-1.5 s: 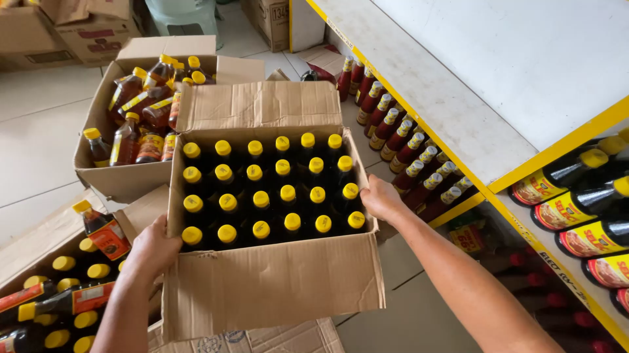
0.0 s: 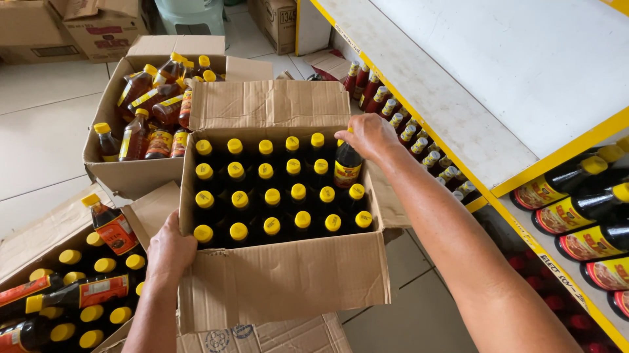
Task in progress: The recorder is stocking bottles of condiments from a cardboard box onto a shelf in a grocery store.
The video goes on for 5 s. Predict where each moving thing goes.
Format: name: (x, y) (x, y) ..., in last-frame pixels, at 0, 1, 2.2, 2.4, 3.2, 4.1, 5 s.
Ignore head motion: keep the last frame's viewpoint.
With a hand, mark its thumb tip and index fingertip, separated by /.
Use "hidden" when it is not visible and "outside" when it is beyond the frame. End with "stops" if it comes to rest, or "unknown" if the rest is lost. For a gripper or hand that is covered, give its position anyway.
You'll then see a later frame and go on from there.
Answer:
open cardboard box of soy sauce bottles: (280, 193) (273, 190) (283, 203) (348, 227) outside outside outside
yellow-capped soy sauce bottle: (347, 162) (342, 140) (374, 164) (461, 203) outside outside outside
yellow-capped soy sauce bottle: (303, 222) (303, 222) (310, 252) (370, 288) outside outside outside
yellow-capped soy sauce bottle: (271, 227) (271, 227) (270, 249) (326, 271) outside outside outside
yellow-capped soy sauce bottle: (238, 232) (238, 232) (229, 243) (285, 251) outside outside outside
left hand: (188, 235)/(182, 208) (187, 238)/(186, 215) (178, 188)/(171, 180) (240, 181)/(236, 170) outside outside outside
right hand: (335, 136)/(353, 133) (347, 158)/(352, 132) (408, 219)/(421, 231) (488, 278)/(510, 294) outside outside outside

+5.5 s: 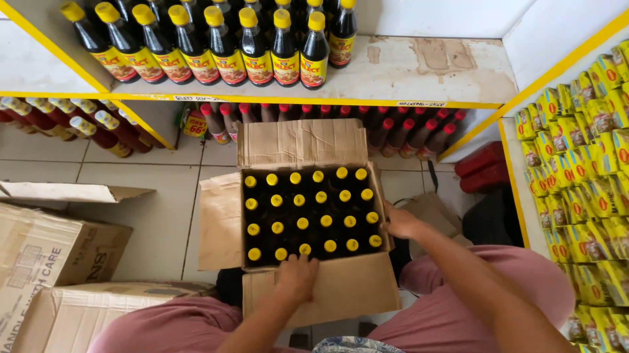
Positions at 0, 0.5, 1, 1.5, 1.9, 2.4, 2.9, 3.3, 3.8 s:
yellow-capped soy sauce bottle: (330, 247) (330, 247) (330, 247) (327, 250) (327, 247) (331, 231) (320, 211) (318, 186) (347, 136)
left hand: (311, 296)/(310, 267) (307, 268)/(310, 258) (314, 266)/(314, 261) (316, 263)/(318, 257) (317, 263)/(313, 240) (333, 256)/(322, 221) (333, 237)/(318, 211) (331, 212)/(319, 188) (349, 182)/(332, 148)
right hand: (382, 226)/(384, 196) (384, 231)/(386, 202) (347, 247)/(345, 235) (333, 254)/(323, 241) (332, 254)/(324, 240) (337, 222)/(337, 210) (339, 226)/(327, 193) (331, 225)/(326, 176) (356, 181)/(348, 137)

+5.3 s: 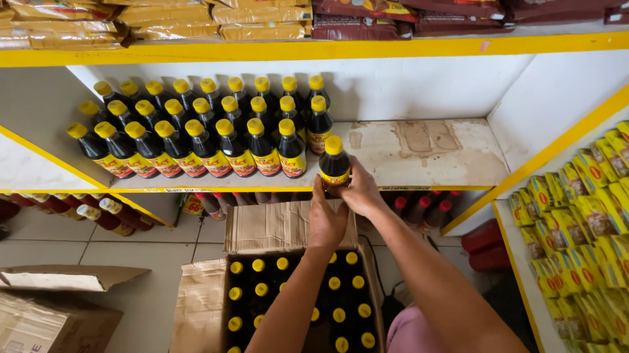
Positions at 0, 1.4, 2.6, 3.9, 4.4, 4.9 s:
yellow-capped soy sauce bottle: (334, 168) (326, 157) (321, 148) stops
left hand: (347, 203)/(315, 174) (334, 196)/(308, 171) (330, 197)/(308, 168) (291, 319)/(292, 310) outside/(291, 343) (281, 351)/(284, 344)
right hand: (327, 186)/(339, 160) (331, 181)/(340, 158) (326, 173)/(334, 156) (334, 312)/(332, 290) outside/(312, 342) (311, 352)/(309, 335)

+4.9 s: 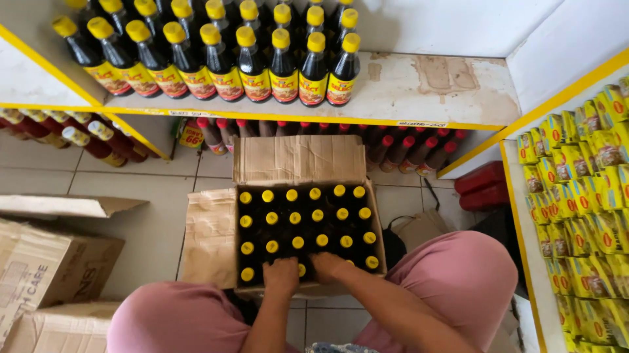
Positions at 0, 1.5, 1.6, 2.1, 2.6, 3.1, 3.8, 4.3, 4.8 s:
yellow-capped soy sauce bottle: (301, 270) (302, 268) (302, 269) (304, 264) (306, 249) (322, 217) (354, 176) (390, 102) (390, 70)
left hand: (291, 272)/(293, 267) (290, 270)/(292, 260) (290, 272)/(292, 259) (295, 270)/(297, 248) (303, 243)/(299, 228) (320, 250)/(304, 219) (351, 210)/(335, 182) (377, 137)/(365, 113) (381, 114)/(368, 83)
right hand: (316, 275)/(313, 262) (315, 274)/(313, 262) (311, 275)/(310, 262) (305, 280)/(303, 262) (309, 272)/(306, 247) (325, 244)/(317, 224) (347, 204)/(342, 185) (378, 133)/(390, 109) (378, 95)/(393, 73)

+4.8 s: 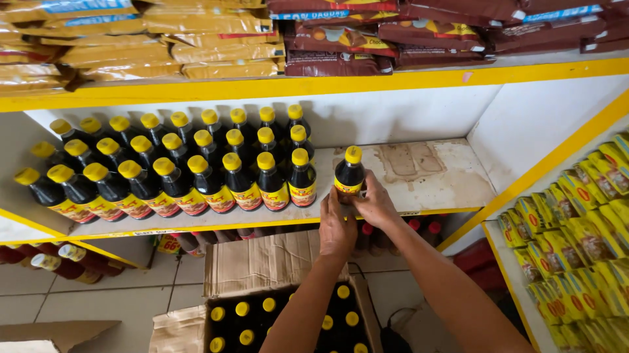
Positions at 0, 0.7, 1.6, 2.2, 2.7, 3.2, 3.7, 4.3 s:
yellow-capped soy sauce bottle: (349, 176) (342, 168) (339, 155) (334, 140) (328, 136) (329, 137) (331, 142) (331, 142)
left hand: (350, 213)/(331, 186) (347, 211)/(328, 183) (351, 204)/(330, 176) (354, 181)/(329, 160) (348, 174)/(327, 155) (347, 177)/(327, 155) (351, 204)/(340, 176) outside/(319, 342)
right hand: (343, 196)/(356, 173) (341, 193)/(353, 167) (340, 178)/(351, 161) (341, 164)/(346, 147) (335, 156)/(339, 143) (336, 154)/(340, 142) (347, 165)/(348, 156) (327, 292)/(326, 278)

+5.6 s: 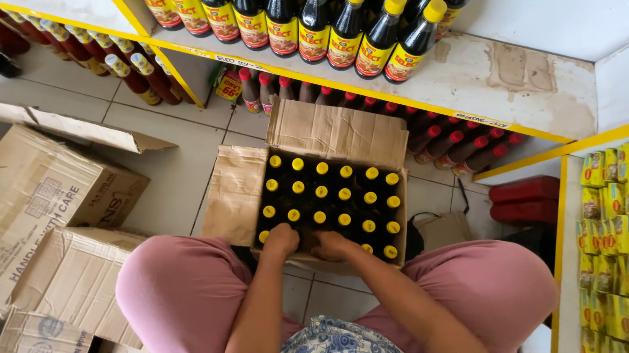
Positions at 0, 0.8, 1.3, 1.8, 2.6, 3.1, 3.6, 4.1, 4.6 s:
yellow-capped soy sauce bottle: hidden (312, 245) (318, 242) (333, 221) (339, 200) (359, 173) (413, 132) (477, 70) (475, 55)
left hand: (293, 232)/(290, 235) (297, 238)/(298, 237) (301, 240)/(307, 223) (322, 216)/(322, 200) (327, 198)/(326, 185) (345, 210)/(337, 178) (393, 176)/(381, 136) (437, 118)/(432, 76) (437, 106)/(432, 66)
right hand: (312, 252)/(311, 234) (311, 252)/(308, 228) (317, 252)/(316, 229) (337, 222)/(342, 216) (338, 225)/(344, 199) (351, 200)/(357, 173) (396, 168)/(408, 137) (447, 112)/(469, 79) (453, 95)/(473, 60)

